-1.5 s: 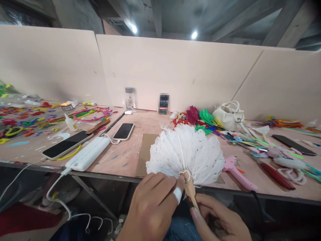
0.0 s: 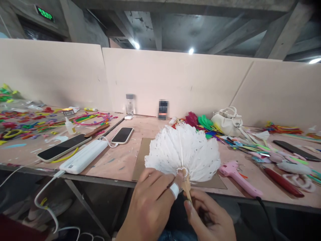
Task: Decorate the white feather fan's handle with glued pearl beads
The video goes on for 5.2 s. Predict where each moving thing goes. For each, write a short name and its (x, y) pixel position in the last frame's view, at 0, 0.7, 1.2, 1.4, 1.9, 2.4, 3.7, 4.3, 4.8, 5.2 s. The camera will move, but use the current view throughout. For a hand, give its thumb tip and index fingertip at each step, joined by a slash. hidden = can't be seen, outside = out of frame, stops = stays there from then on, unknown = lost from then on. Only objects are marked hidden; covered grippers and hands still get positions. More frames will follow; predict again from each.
white feather fan with wooden handle: (183, 155) (180, 137) (176, 138) (177, 139) (176, 139) (178, 139) (177, 139) stops
left hand: (175, 188)/(184, 187) (179, 154)/(172, 151) (180, 156)/(172, 157) (179, 156)/(173, 155) (178, 158)/(172, 156) (178, 159)/(172, 153) (179, 160)/(172, 156) (176, 159)/(172, 156) stops
right hand: (187, 198)/(185, 196) (175, 174)/(174, 170) (173, 176)/(171, 169) (173, 176)/(171, 171) stops

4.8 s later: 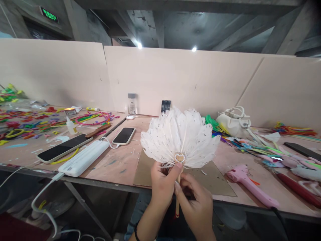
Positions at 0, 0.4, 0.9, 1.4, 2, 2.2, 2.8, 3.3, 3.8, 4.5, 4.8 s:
white feather fan with wooden handle: (180, 141) (179, 141) (180, 141) (180, 141) (179, 141) (176, 140) (171, 139) (171, 139) (191, 138) (182, 139) (181, 139)
left hand: (181, 161)/(177, 158) (182, 161)/(177, 158) (183, 163)/(178, 159) (183, 163)/(178, 159) (183, 160)/(177, 154) (181, 159)/(175, 154) (175, 155)/(168, 150) (175, 155)/(169, 151) (178, 157)/(172, 152) (183, 156)/(181, 164) (182, 156)/(180, 161)
right hand: (176, 183)/(175, 178) (176, 182)/(174, 177) (176, 183)/(175, 178) (176, 182)/(175, 177) (175, 182)/(173, 177) (174, 182)/(173, 176) (173, 183)/(170, 184) (171, 183)/(170, 183) (181, 176)/(176, 170) (177, 180)/(169, 184) (176, 181)/(168, 183)

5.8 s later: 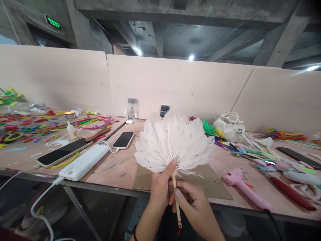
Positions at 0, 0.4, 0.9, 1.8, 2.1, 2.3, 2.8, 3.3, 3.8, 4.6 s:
white feather fan with wooden handle: (174, 145) (169, 146) (168, 146) (172, 141) (170, 146) (167, 146) (158, 149) (159, 157) (159, 158) (150, 104)
left hand: (174, 159)/(169, 156) (171, 159)/(170, 163) (170, 158)/(169, 160) (163, 160)/(165, 173) (176, 158)/(172, 163) (173, 156)/(170, 158) (160, 169)/(161, 165) (159, 173)/(169, 172) (162, 172)/(164, 178) unknown
right hand: (173, 188)/(166, 190) (171, 189)/(164, 194) (171, 189)/(164, 198) (175, 183)/(175, 185) (169, 189)/(169, 188) (169, 194)/(166, 185) (180, 179)/(177, 174) (171, 189)/(166, 182) (171, 192)/(164, 186) (157, 120)/(156, 112)

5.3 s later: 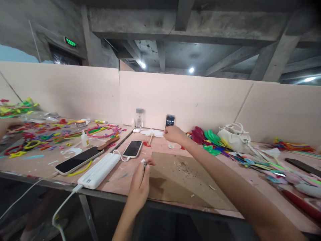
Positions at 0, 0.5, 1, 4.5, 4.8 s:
green feather fan: (212, 150) (212, 150) (210, 150) (170, 168) (171, 169)
green feather fan: (212, 137) (212, 137) (212, 137) hidden (194, 131)
small metal snips: (144, 167) hidden hidden (159, 173) (160, 172)
left hand: (151, 166)/(153, 161) (162, 180)/(165, 184) (162, 180)/(167, 181) (173, 167)/(169, 175) (174, 168)/(172, 174)

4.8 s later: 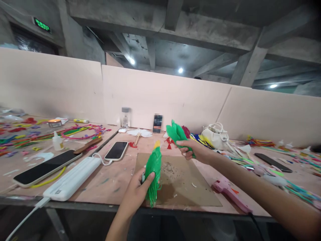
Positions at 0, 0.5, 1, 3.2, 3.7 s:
green feather fan: (153, 174) (157, 178) (156, 177) (138, 144) (138, 144)
green feather fan: (177, 134) (181, 119) (198, 123) hidden hidden
small metal snips: (143, 177) (146, 181) (145, 180) (139, 172) (140, 171)
wooden fan handle with red tassel: hidden hidden hidden (168, 139) (182, 122)
left hand: (157, 172)/(156, 178) (160, 176)/(159, 181) (159, 174)/(158, 177) (145, 170)/(144, 161) (147, 171)/(147, 161)
right hand: (175, 143)/(183, 147) (176, 133)/(181, 135) (195, 131)/(198, 131) (168, 141)/(171, 140) (183, 124)/(186, 126)

